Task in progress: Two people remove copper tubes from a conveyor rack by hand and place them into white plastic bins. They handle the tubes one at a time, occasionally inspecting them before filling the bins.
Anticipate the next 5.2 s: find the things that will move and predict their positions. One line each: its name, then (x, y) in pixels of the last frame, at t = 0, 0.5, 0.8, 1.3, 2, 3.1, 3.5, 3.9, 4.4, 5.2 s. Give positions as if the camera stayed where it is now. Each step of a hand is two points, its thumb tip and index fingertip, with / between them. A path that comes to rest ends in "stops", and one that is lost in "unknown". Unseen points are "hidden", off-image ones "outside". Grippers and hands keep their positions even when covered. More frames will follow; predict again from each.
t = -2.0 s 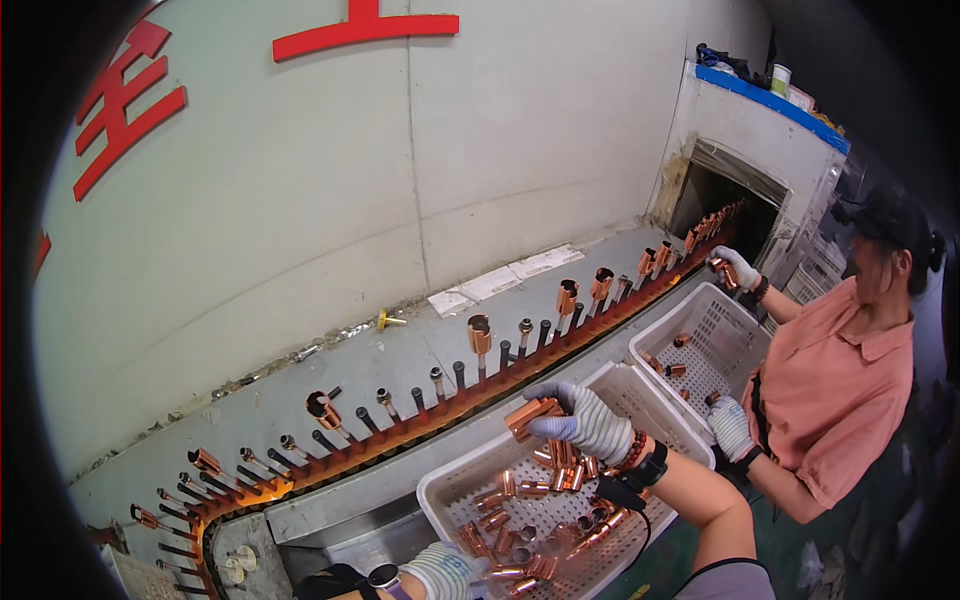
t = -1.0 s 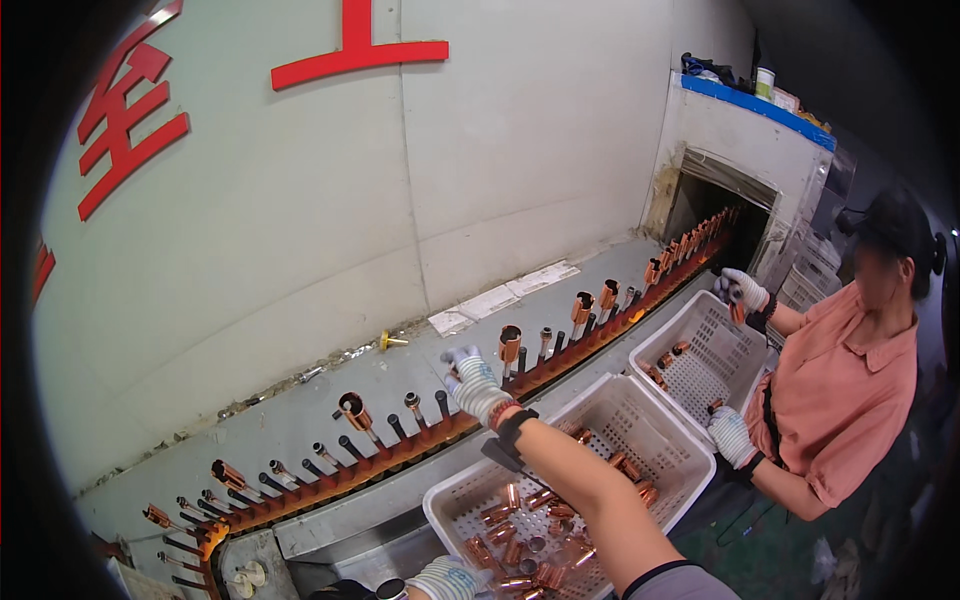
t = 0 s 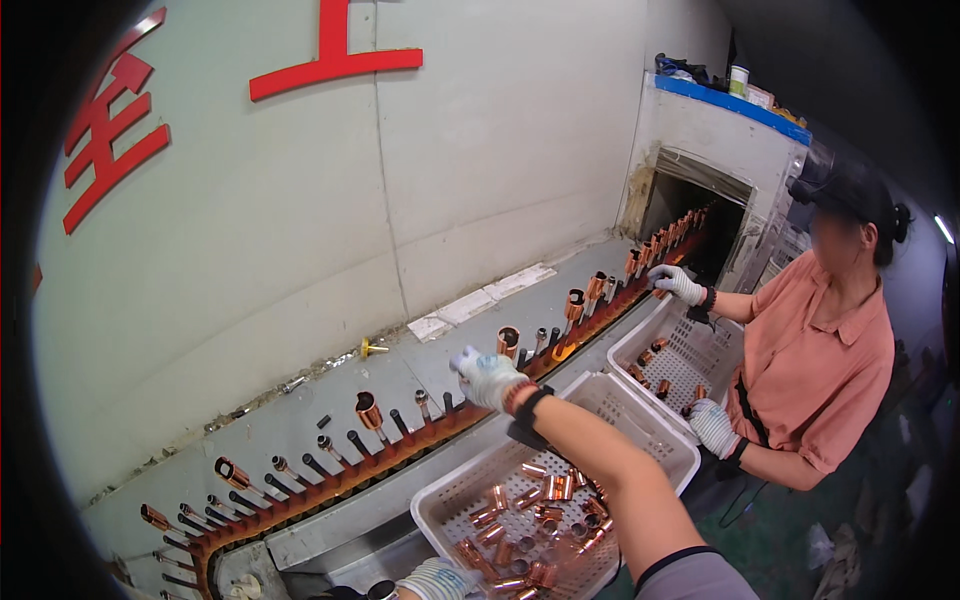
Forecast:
copper tube: (574, 304) (574, 304) (502, 339) hidden hidden hidden hidden hidden hidden hidden
copper tube: (595, 285) (595, 285) (595, 285) (463, 362) (390, 480) (345, 535) (315, 559) (363, 558) (409, 562) hidden
copper tube: hidden hidden hidden (565, 306) (565, 306) (565, 306) (336, 445) hidden hidden hidden
copper tube: hidden hidden hidden hidden hidden (338, 446) (338, 446) (360, 418) (293, 496) hidden
left hand: outside/(473, 590) (475, 597)/(468, 588) (478, 590)/(469, 583) (461, 599)/(455, 581) (409, 540)/(396, 501) (398, 545)/(379, 502) (386, 560)/(376, 516) (412, 569)/(402, 525) (442, 578)/(434, 538) (444, 592)/(441, 567)
right hand: (465, 382)/(461, 369) (493, 414)/(487, 392) (495, 347)/(499, 327) (474, 377)/(477, 340) (431, 485)/(428, 449) (414, 513)/(395, 486) (333, 459)/(327, 442) (420, 401)/(417, 381) (389, 475)/(391, 455) (416, 470)/(417, 454)

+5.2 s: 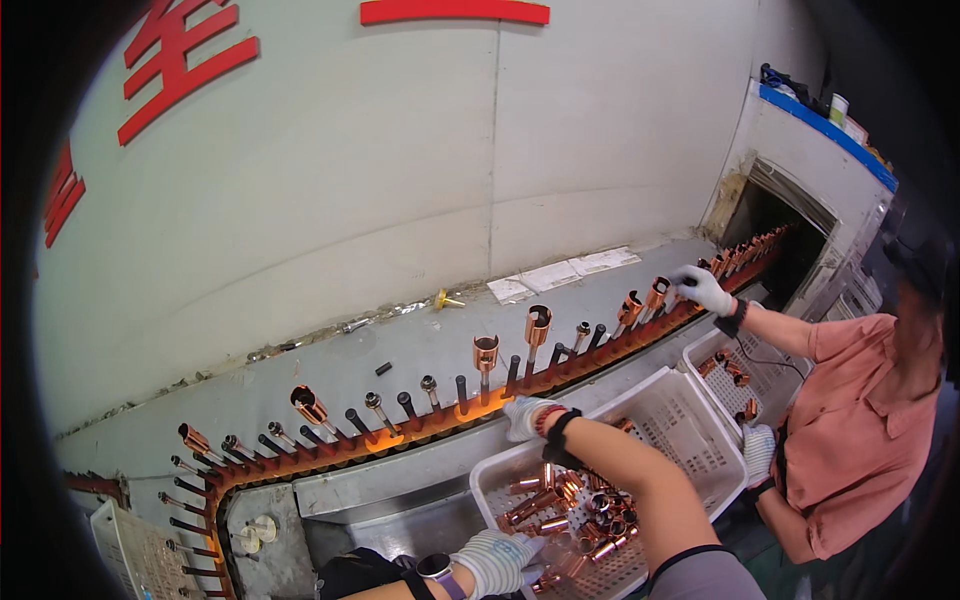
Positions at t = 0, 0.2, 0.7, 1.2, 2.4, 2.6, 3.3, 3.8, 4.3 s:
copper tube: (537, 324) (537, 324) (437, 398) hidden hidden hidden hidden hidden hidden
copper tube: (630, 309) (630, 309) (630, 309) (456, 397) hidden hidden hidden hidden hidden
copper tube: hidden hidden (668, 297) (668, 297) (458, 446) (476, 454) (523, 470) (530, 492) (549, 499)
copper tube: hidden hidden hidden hidden (618, 320) (618, 320) (548, 345) hidden hidden
left hand: (544, 572)/(541, 543) (516, 581)/(519, 550) outside/(544, 575) (519, 590)/(519, 565) (479, 478)/(458, 423) (491, 489)/(471, 436) (543, 497)/(526, 460) (548, 523)/(531, 472) (562, 533)/(548, 487)
right hand: (515, 431)/(515, 413) (512, 451)/(516, 430) (435, 420)/(434, 409) (465, 400)/(465, 382) (499, 364)/(505, 349) (513, 359)/(515, 337) (530, 373)/(527, 332) (551, 385)/(542, 370) (578, 338)/(573, 325)

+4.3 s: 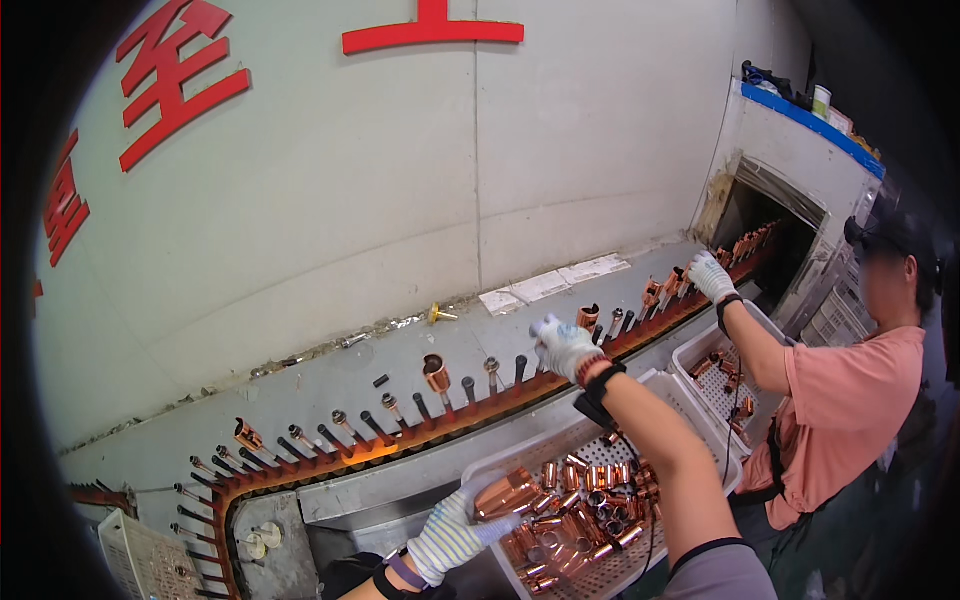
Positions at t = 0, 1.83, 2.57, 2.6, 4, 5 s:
right hand: (543, 351)/(539, 340) (464, 512)/(451, 492) (512, 415)/(515, 368) (512, 402)/(518, 356) (435, 471)/(427, 444) (501, 380)/(502, 375)

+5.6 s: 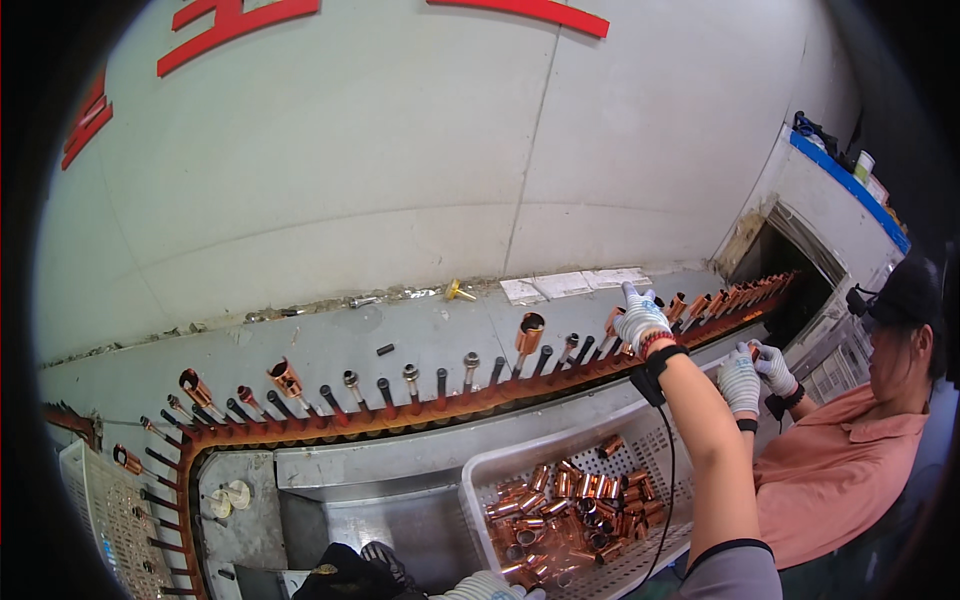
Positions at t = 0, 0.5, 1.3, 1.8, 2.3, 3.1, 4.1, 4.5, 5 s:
copper tube: (615, 319) (576, 333) hidden hidden hidden hidden hidden hidden hidden
copper tube: hidden (649, 308) (569, 327) hidden hidden hidden hidden hidden hidden
copper tube: hidden hidden hidden (717, 319) (717, 319) (641, 325) hidden hidden hidden
left hand: outside/(530, 599) outside/(557, 599) outside outside outside outside outside outside outside
right hand: (614, 323)/(625, 294) (567, 342)/(568, 330) (556, 335)/(562, 314) (592, 347)/(587, 314) (561, 399)/(559, 382) (604, 323)/(611, 300) (611, 327)/(606, 311) (570, 462)/(564, 440) (598, 322)/(605, 283)

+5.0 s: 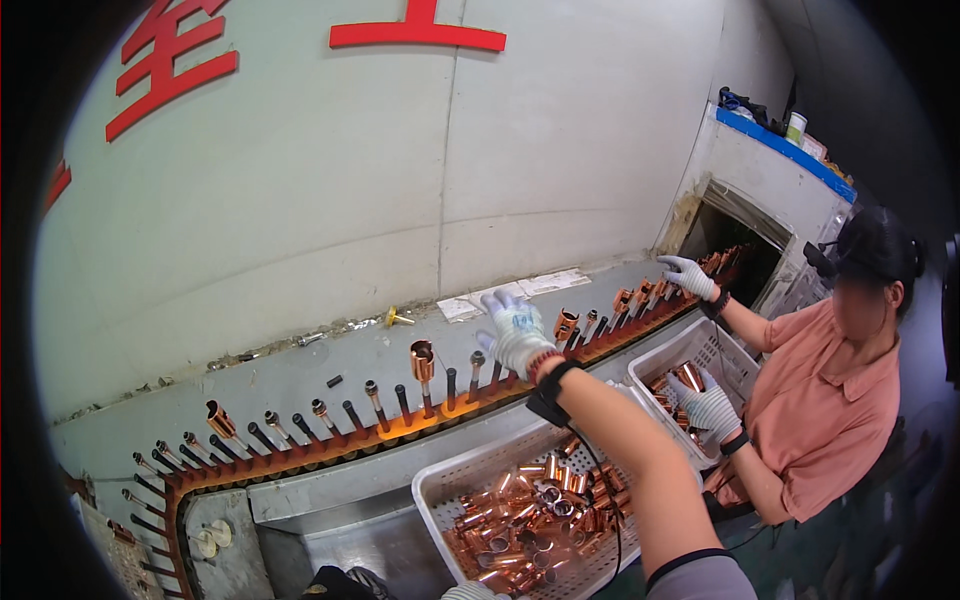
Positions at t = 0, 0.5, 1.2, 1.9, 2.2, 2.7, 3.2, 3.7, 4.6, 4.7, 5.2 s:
copper tube: hidden (600, 312) (600, 312) (442, 354) hidden hidden hidden hidden hidden hidden hidden
left hand: outside outside outside outside outside/(522, 587) (481, 567)/(487, 538) (574, 557)/(577, 527) (538, 554)/(543, 526) (534, 579)/(537, 550) (519, 583)/(524, 554) (502, 586)/(510, 552)
right hand: (485, 341)/(489, 304) (467, 357)/(466, 348) (426, 414)/(415, 391) (440, 374)/(438, 356) (413, 389)/(404, 374) (440, 456)/(438, 441) (452, 348)/(452, 325) (522, 313)/(524, 294) (449, 416)/(445, 397) (463, 442)/(459, 421) (479, 330)/(486, 310)

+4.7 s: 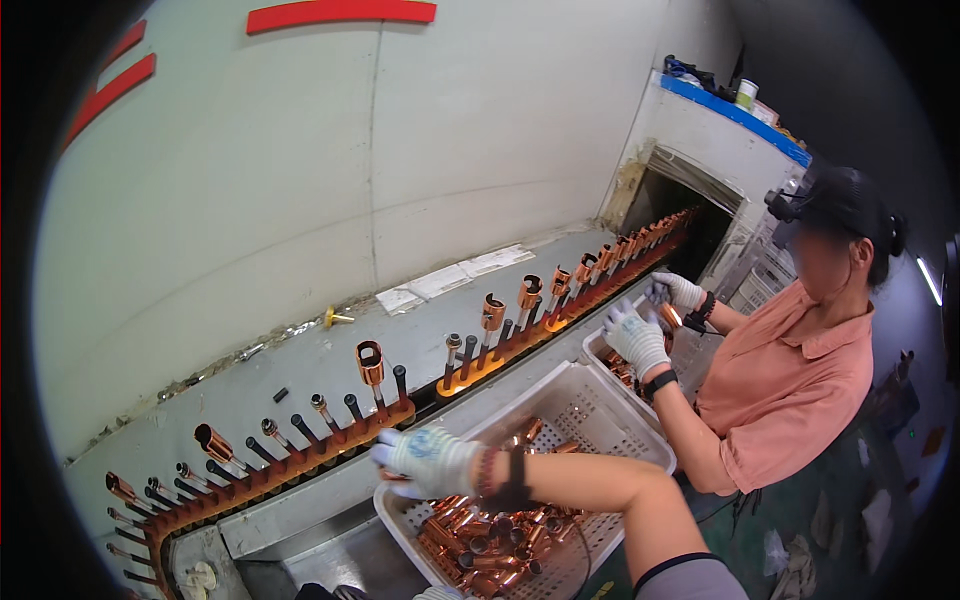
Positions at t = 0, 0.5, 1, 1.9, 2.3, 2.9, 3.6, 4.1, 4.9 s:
copper tube: hidden hidden hidden hidden (566, 280) (566, 280) (476, 310) hidden hidden
right hand: (401, 485)/(392, 461) (402, 345)/(409, 319) (354, 380)/(354, 368) (401, 358)/(399, 338) (420, 450)/(412, 429) (432, 347)/(433, 336) (472, 326)/(481, 302) (424, 421)/(421, 401) (414, 353)/(426, 334)

